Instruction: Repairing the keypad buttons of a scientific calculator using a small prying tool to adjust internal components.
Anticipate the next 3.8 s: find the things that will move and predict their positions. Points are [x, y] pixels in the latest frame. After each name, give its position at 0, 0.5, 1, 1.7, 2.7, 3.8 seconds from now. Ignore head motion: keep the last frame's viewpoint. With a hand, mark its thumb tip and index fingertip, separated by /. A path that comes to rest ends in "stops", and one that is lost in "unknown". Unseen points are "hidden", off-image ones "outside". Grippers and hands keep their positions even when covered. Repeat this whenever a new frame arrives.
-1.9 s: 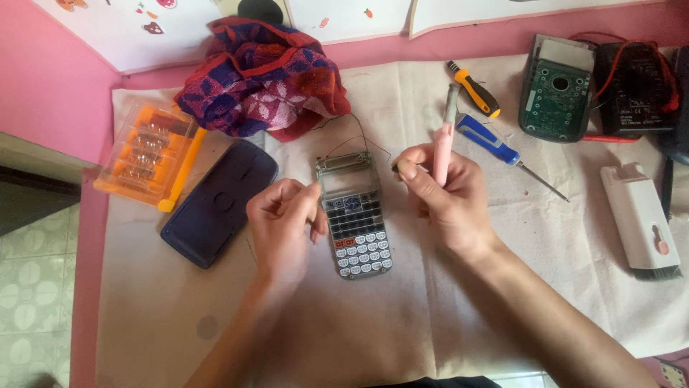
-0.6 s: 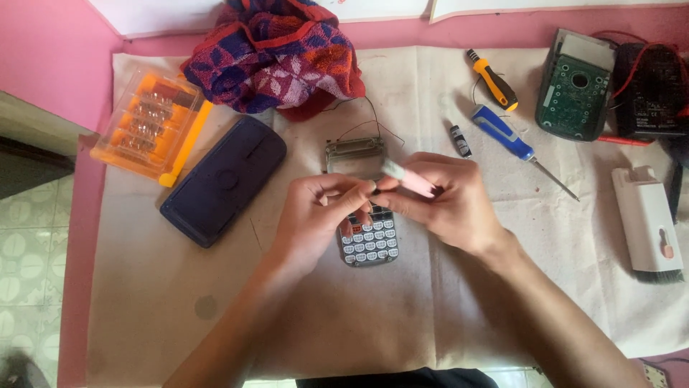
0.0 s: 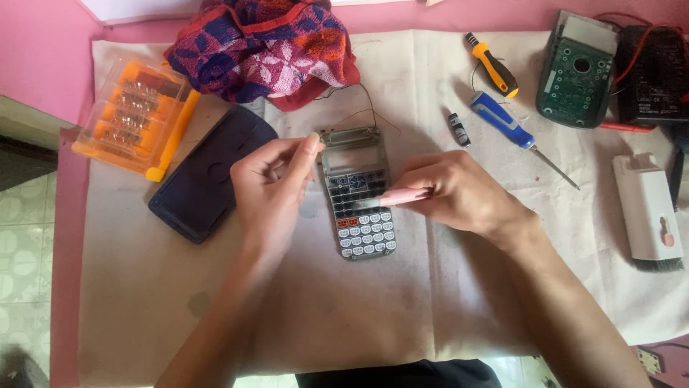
pink pen-shaped cleaning and prying tool: [398, 197] [406, 194] [403, 208] [433, 136] [409, 186] [407, 184]
left hand: [318, 140]/[319, 145] [310, 137]/[313, 143] [307, 136]/[310, 143] [369, 215]/[379, 209] [374, 209]/[372, 208] [375, 203]/[375, 206]
right hand: [390, 203]/[383, 202] [416, 197]/[393, 195] [411, 208]/[383, 204] [414, 153]/[419, 166] [398, 210]/[417, 218] [405, 204]/[414, 217]

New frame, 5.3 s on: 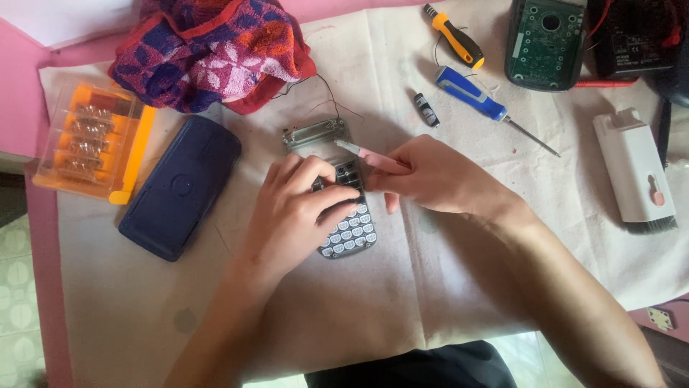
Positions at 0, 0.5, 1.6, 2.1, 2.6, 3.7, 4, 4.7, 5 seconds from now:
pink pen-shaped cleaning and prying tool: [383, 163] [382, 164] [380, 166] [377, 169] [363, 184] [390, 151] [389, 153] [389, 151] [393, 143]
grey calculator front shell with keypad: [332, 189] [330, 191] [329, 195] [329, 195] [329, 195] [328, 197] [322, 198] stops
small black calculator key: hidden hidden hidden hidden hidden hidden hidden [361, 191] [363, 173]
left hand: [352, 201]/[354, 197] [350, 198]/[353, 204] [352, 201]/[348, 208] [355, 199]/[348, 202] [342, 195]/[335, 193] [328, 209]/[327, 199] [284, 187]/[264, 205] [310, 195]/[316, 184] [317, 207]/[319, 195]
right hand: [373, 183]/[393, 212] [362, 182]/[372, 212] [368, 191]/[370, 212] [371, 197]/[367, 201] [363, 196]/[361, 196] [369, 185]/[381, 194] [362, 189]/[378, 200] [361, 183]/[370, 201] [366, 176]/[369, 185]

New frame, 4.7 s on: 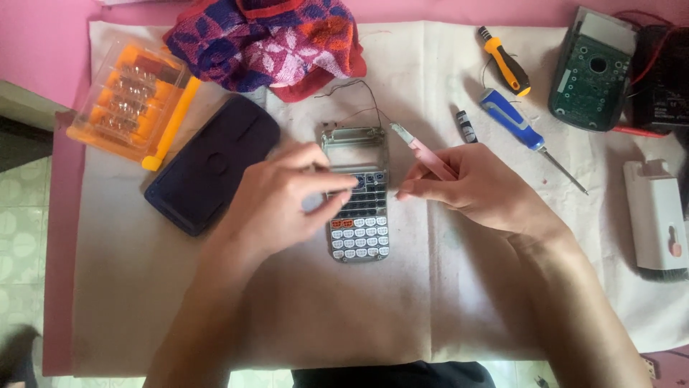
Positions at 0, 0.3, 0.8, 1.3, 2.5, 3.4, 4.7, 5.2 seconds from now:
pink pen-shaped cleaning and prying tool: [432, 161] [437, 154] [414, 168] [412, 163] [366, 187] [442, 168] [402, 185] [405, 187]
small black calculator key: [397, 195] [401, 177] [388, 191] [377, 182] [342, 169] [353, 176] hidden hidden
left hand: [348, 190]/[356, 181] [353, 204]/[355, 192] [394, 211]/[389, 175] [386, 189]/[385, 170] [349, 169]/[342, 169] [353, 180]/[361, 167] [331, 149]/[331, 150] [319, 146]/[321, 150]
right hand: [398, 187]/[404, 206] [404, 181]/[405, 191] [396, 194]/[401, 198] [390, 179]/[386, 197] [377, 176]/[377, 232] [400, 178]/[392, 195] [382, 209]/[395, 219] [386, 212]/[410, 221]

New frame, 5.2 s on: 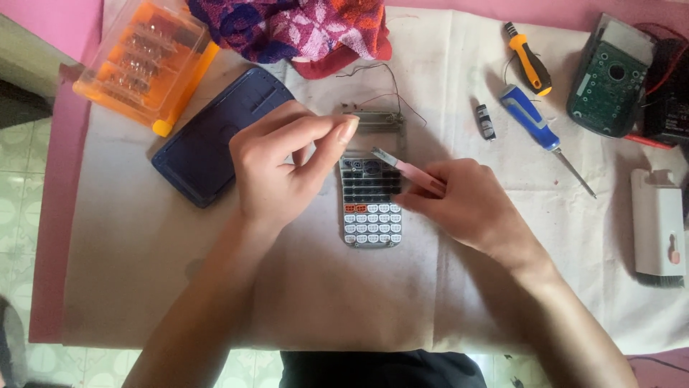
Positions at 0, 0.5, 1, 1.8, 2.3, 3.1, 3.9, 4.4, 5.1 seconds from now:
pink pen-shaped cleaning and prying tool: [419, 177] [419, 174] [423, 169] [428, 163] [429, 163] [434, 161] [466, 127] [471, 125] [443, 144]
small black calculator key: hidden hidden hidden hidden hidden hidden [420, 147] [423, 147] [401, 161]
left hand: [349, 122]/[349, 127] [348, 116]/[348, 119] [342, 115]/[347, 115] [388, 196]/[381, 194] [384, 188]/[374, 199] [386, 184]/[376, 196] [376, 181]/[381, 168] [382, 180]/[379, 177] [381, 151]/[390, 137]
right hand: [397, 200]/[421, 211] [393, 200]/[415, 215] [404, 198]/[440, 206] [403, 183]/[437, 214] [405, 183]/[436, 215] [407, 181]/[438, 212] [429, 143]/[423, 157] [434, 140]/[425, 155] [407, 168]/[408, 168]

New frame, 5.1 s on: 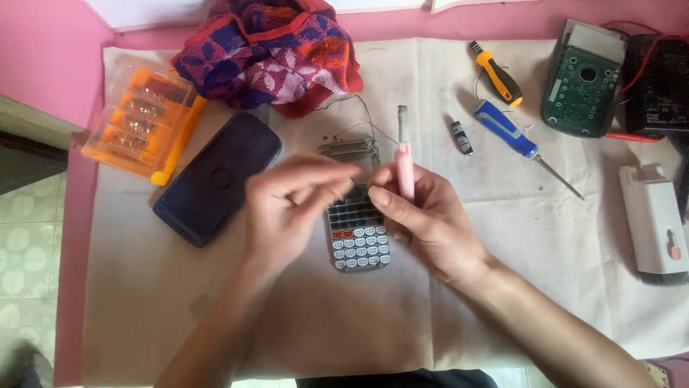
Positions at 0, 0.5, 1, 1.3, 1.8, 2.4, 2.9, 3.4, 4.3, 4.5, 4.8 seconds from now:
pink pen-shaped cleaning and prying tool: [405, 168] [389, 178] [382, 186] [383, 183] [354, 195] [342, 197] [401, 167] [417, 195] [405, 209] [389, 213] [387, 219]
small black calculator key: [368, 188] [366, 193] hidden hidden hidden hidden [319, 165] [371, 209] [373, 203] [371, 213] [368, 219]
left hand: [347, 181]/[353, 167] [368, 198]/[360, 187] [369, 190]/[366, 189] [370, 187]/[371, 180] [324, 168]/[334, 185] [318, 166]/[331, 197] [314, 168]/[322, 180] [368, 210]/[365, 217] [368, 206]/[371, 200] [321, 161]/[330, 154] [295, 144]/[308, 141]
right hand: [373, 194]/[376, 194] [369, 193]/[372, 209] [365, 188]/[369, 214] [368, 184]/[383, 216] [366, 204]/[344, 240] [350, 213]/[348, 248] [396, 191]/[374, 201] [377, 215]/[375, 201] [388, 207]/[378, 195] [386, 217]/[372, 213] [382, 228]/[370, 219]

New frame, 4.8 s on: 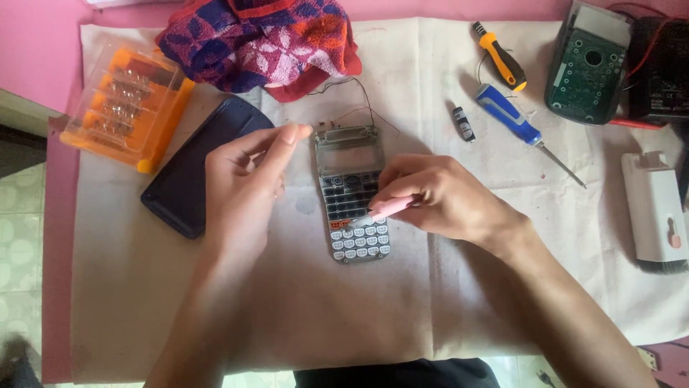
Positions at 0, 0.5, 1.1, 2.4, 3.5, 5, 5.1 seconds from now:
pink pen-shaped cleaning and prying tool: [388, 209] [400, 194] [388, 173] [400, 152] [401, 153] [405, 150] [406, 149]
left hand: [292, 129]/[306, 127] [294, 128]/[304, 125] [306, 138]/[307, 125] [344, 203]/[341, 221] [348, 214]/[349, 219] [342, 209]/[346, 220] [350, 211]/[350, 218]
right hand: [383, 218]/[370, 209] [390, 200]/[376, 192] [374, 211]/[389, 183] [383, 161]/[391, 158] [386, 166]/[390, 163] [391, 162]/[395, 163] [391, 162]/[397, 165]

